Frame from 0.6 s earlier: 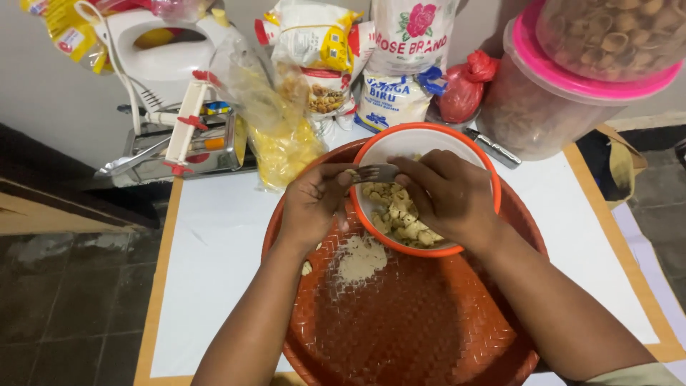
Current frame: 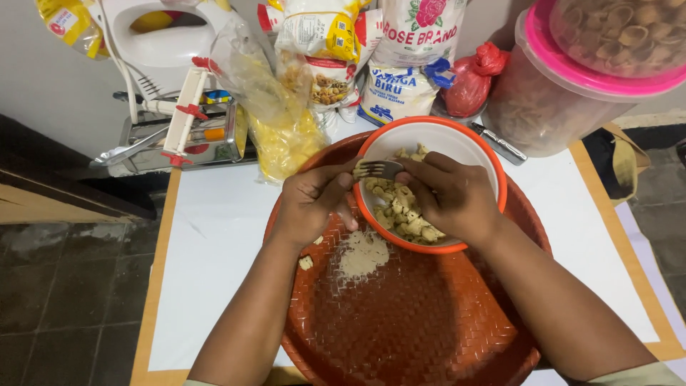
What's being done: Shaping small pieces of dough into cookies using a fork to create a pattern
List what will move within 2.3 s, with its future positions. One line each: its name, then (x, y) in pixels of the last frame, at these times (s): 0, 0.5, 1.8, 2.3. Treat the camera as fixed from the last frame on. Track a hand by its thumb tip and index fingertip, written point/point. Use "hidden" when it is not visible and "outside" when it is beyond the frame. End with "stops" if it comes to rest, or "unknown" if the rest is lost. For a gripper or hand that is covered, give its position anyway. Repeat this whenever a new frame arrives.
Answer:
metal fork: (390, 169) (393, 189) (414, 203) (413, 205)
small piece of dough: (359, 169) (356, 188) (383, 210) (386, 208)
left hand: (350, 182)/(362, 164) (370, 203)/(364, 176) (395, 220)/(398, 202) (391, 215)/(389, 197)
right hand: (403, 173)/(399, 166) (394, 192)/(384, 169) (394, 210)/(415, 212) (403, 206)/(395, 206)

